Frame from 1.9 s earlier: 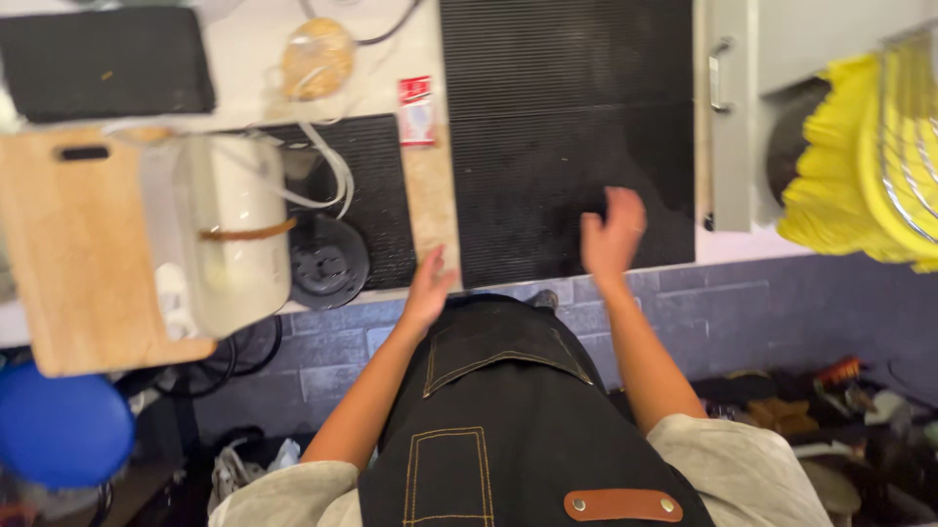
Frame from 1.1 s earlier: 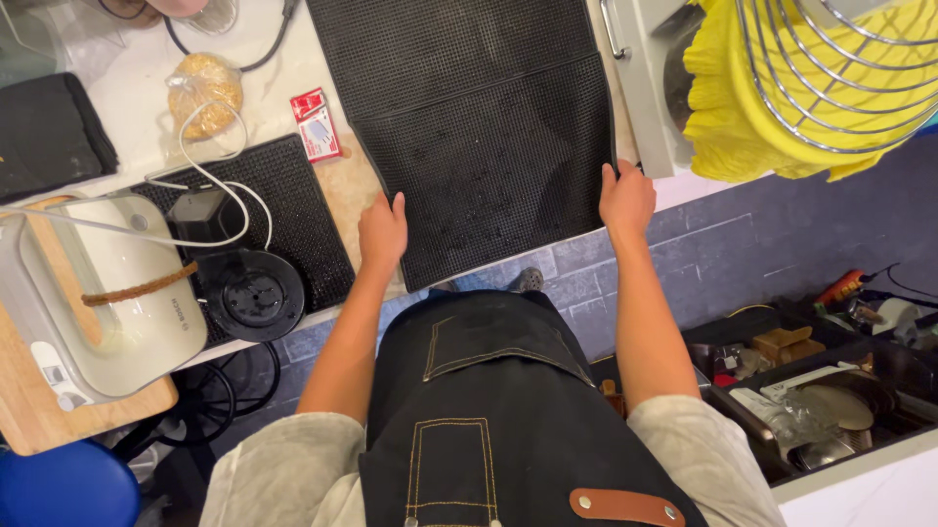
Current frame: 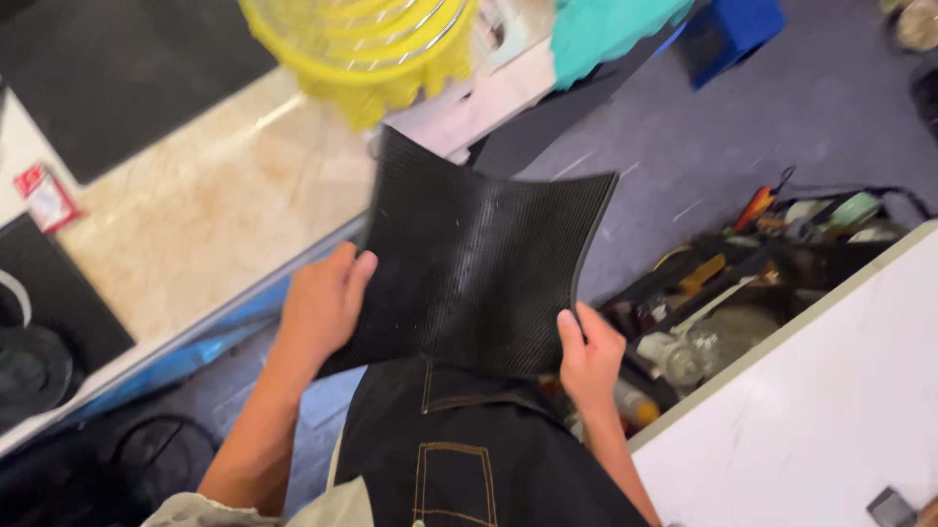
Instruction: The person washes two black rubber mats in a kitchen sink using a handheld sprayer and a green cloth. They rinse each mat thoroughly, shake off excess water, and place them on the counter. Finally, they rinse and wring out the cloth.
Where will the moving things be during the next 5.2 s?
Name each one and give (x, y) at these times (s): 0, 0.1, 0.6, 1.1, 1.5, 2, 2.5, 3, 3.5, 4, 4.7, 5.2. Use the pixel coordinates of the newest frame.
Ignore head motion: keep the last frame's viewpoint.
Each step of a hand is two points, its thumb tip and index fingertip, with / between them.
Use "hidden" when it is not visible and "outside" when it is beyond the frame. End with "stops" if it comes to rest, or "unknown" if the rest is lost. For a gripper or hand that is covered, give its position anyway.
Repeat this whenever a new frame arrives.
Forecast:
black rubber mat: (472, 266) (511, 255) (659, 71) outside outside outside outside outside outside outside stops
left hand: (372, 257)/(351, 271) (433, 230)/(410, 242) (627, 1)/(604, 19) outside outside outside outside (717, 11)/(702, 9) (613, 12)/(620, 10) (591, 60)/(553, 74) (603, 62)/(560, 67) (603, 59)/(562, 64)
right hand: (565, 314)/(570, 300) (592, 294)/(595, 280) (770, 72)/(765, 67) outside outside outside outside outside outside outside outside outside

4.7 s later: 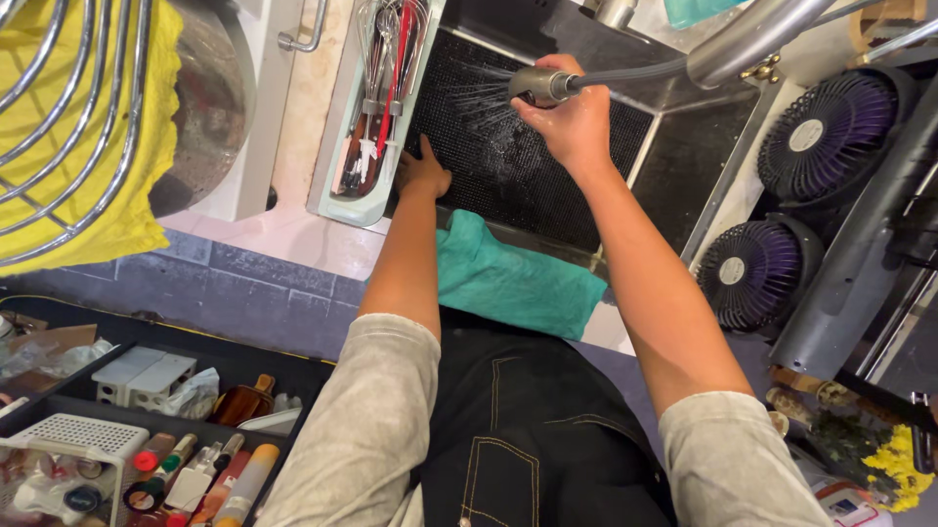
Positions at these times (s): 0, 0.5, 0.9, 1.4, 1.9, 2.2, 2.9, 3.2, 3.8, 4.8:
steel pull-out faucet sprayer: (538, 85) (536, 86) (536, 87) (536, 92) (534, 102) (539, 105) (531, 99) (535, 105) (539, 136) (508, 138)
left hand: (448, 173)/(417, 132) (450, 171)/(422, 132) (449, 169)/(424, 130) (449, 170)/(424, 130) (439, 150)/(404, 123) (436, 144)/(418, 128) (452, 158)/(453, 143) (447, 152)/(441, 134) (445, 158)/(432, 118) (480, 175)/(486, 165)
right hand: (514, 104)/(538, 68) (509, 105)/(537, 67) (512, 104)/(539, 68) (509, 110)/(536, 73) (507, 119)/(533, 82) (509, 118)/(536, 86) (508, 118)/(530, 82) (504, 127)/(523, 90) (512, 158)/(539, 132) (483, 159)/(507, 132)

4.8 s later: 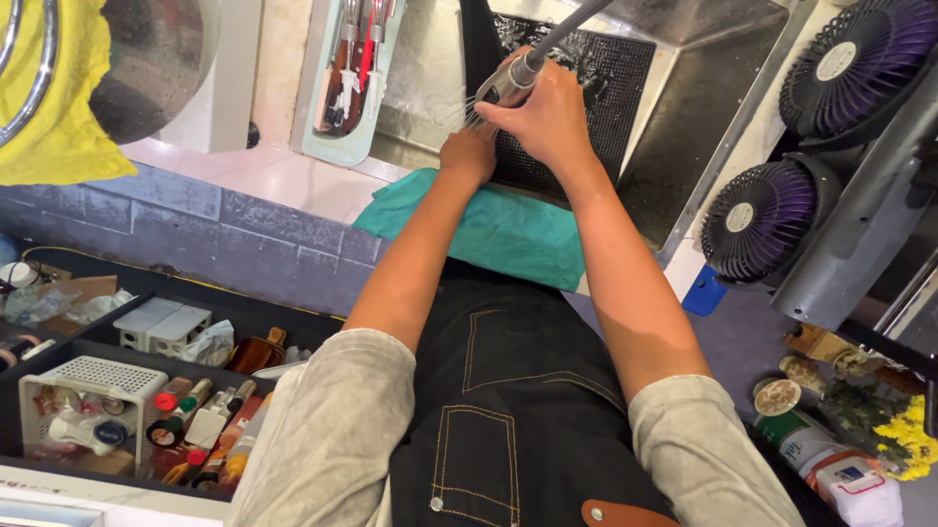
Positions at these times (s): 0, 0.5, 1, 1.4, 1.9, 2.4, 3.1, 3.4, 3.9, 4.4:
black rubber mat: (542, 95) (528, 110) (513, 106) (525, 135) (525, 135) (525, 135) (525, 135) (542, 123) (555, 77) (581, 59)
steel pull-out faucet sprayer: (507, 85) (538, 70) (557, 103) (534, 147) hidden hidden outside (671, 99) (670, 46) (656, 27)
left hand: (486, 137)/(493, 128) (467, 128)/(463, 85) (458, 131)/(433, 87) (547, 168)/(540, 140) unknown
right hand: (480, 107)/(506, 79) (510, 83)/(537, 45) (530, 127)/(558, 91) (533, 184)/(555, 152) unknown

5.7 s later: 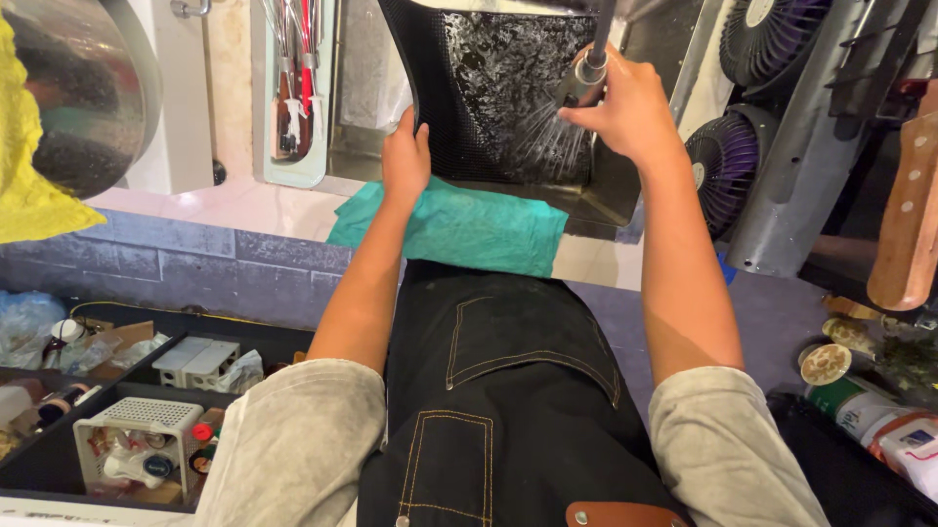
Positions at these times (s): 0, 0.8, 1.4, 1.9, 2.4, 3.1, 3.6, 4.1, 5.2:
black rubber mat: (491, 95) (494, 98) (489, 103) (474, 101) (475, 93) (473, 109) (466, 102) (468, 97) (487, 107)
steel pull-out faucet sprayer: (582, 82) (528, 88) (557, 89) (519, 83) (475, 97) (461, 57) (463, 33) (464, 26) (576, 66)
left hand: (424, 125)/(417, 101) (425, 133)/(419, 107) (416, 137)/(410, 111) (410, 130)/(409, 109) (412, 126)/(419, 110) (417, 131)/(421, 112) (414, 126)/(417, 107) (415, 124)/(416, 106) (419, 99)/(418, 81)
right hand: (563, 114)/(584, 71) (502, 113)/(524, 69) (534, 116)/(556, 71) (492, 109)/(513, 66) (452, 118)/(471, 75) (434, 81)/(455, 35) (433, 59)/(455, 6) (434, 53)/(455, 1) (554, 84)/(580, 43)

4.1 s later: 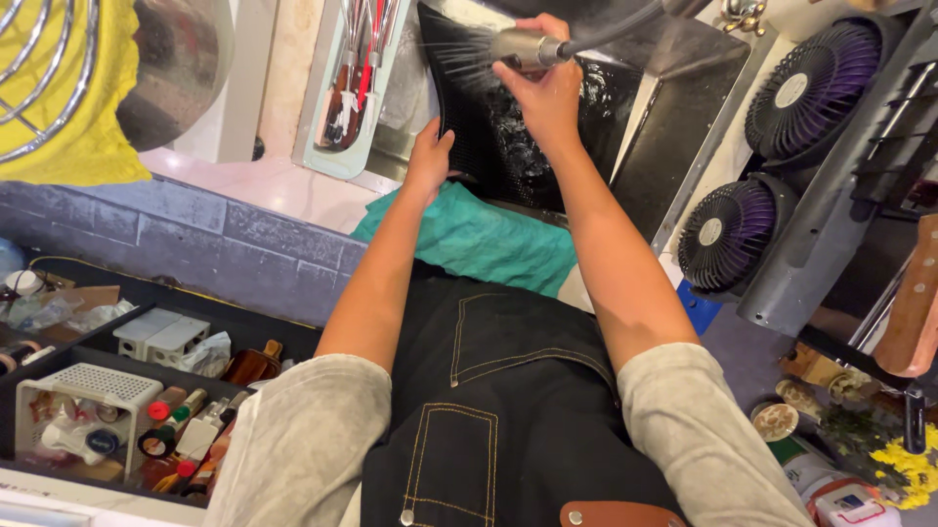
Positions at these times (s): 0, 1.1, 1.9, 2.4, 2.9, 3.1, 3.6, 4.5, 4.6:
black rubber mat: (513, 114) (535, 125) (515, 107) (503, 97) (514, 101) (525, 92) (525, 92) (516, 135) (521, 131)
steel pull-out faucet sprayer: (523, 50) (663, 105) (689, 120) (634, 103) (612, 53) outside outside outside outside
left hand: (452, 133)/(454, 117) (468, 110)/(468, 92) (533, 68)/(572, 24) (525, 207)/(527, 205) (531, 179)/(534, 161) (498, 127)/(513, 92) (595, 141)/(608, 114) (434, 128)/(411, 119) (445, 124)/(432, 128)
right hand: (493, 69)/(523, 26) (596, 115)/(628, 81) (603, 116)/(636, 83) (586, 113)/(618, 77) (576, 103)/(604, 69) (559, 92)/(588, 57) (570, 73)/(598, 39) (530, 74)/(564, 41) (528, 81)/(561, 48)

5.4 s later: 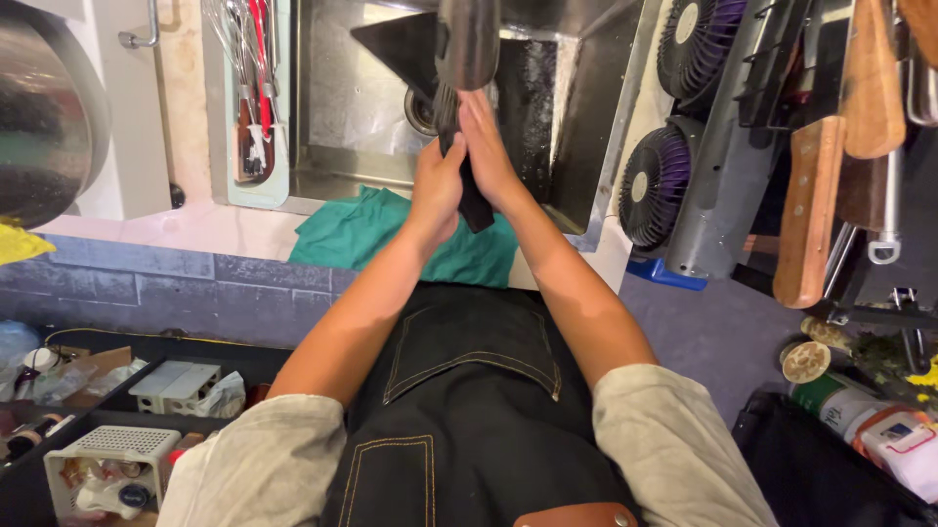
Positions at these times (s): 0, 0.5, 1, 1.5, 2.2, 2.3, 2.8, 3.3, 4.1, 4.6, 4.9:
black rubber mat: (491, 95) (439, 100) (461, 99) (429, 114) (431, 106) (425, 107) (410, 98) (429, 129) (444, 162) (404, 136) (394, 134)
left hand: (460, 134)/(477, 130) (419, 135)/(431, 129) (425, 141)/(442, 140) (385, 114)/(402, 108) (425, 124)/(448, 110) (410, 121)/(433, 104) (400, 122)/(423, 108) (376, 143)/(408, 127) (414, 126)/(421, 99) (331, 103)/(342, 81) (364, 101)/(378, 84)
right hand: (469, 115)/(461, 90) (436, 107)/(421, 87) (440, 110)/(430, 86) (484, 146)/(474, 129) (430, 91)/(416, 62) (424, 119)/(412, 82) (423, 134)/(416, 93) (400, 157)/(419, 86) (402, 70)/(403, 41) (430, 62)/(407, 59) outside

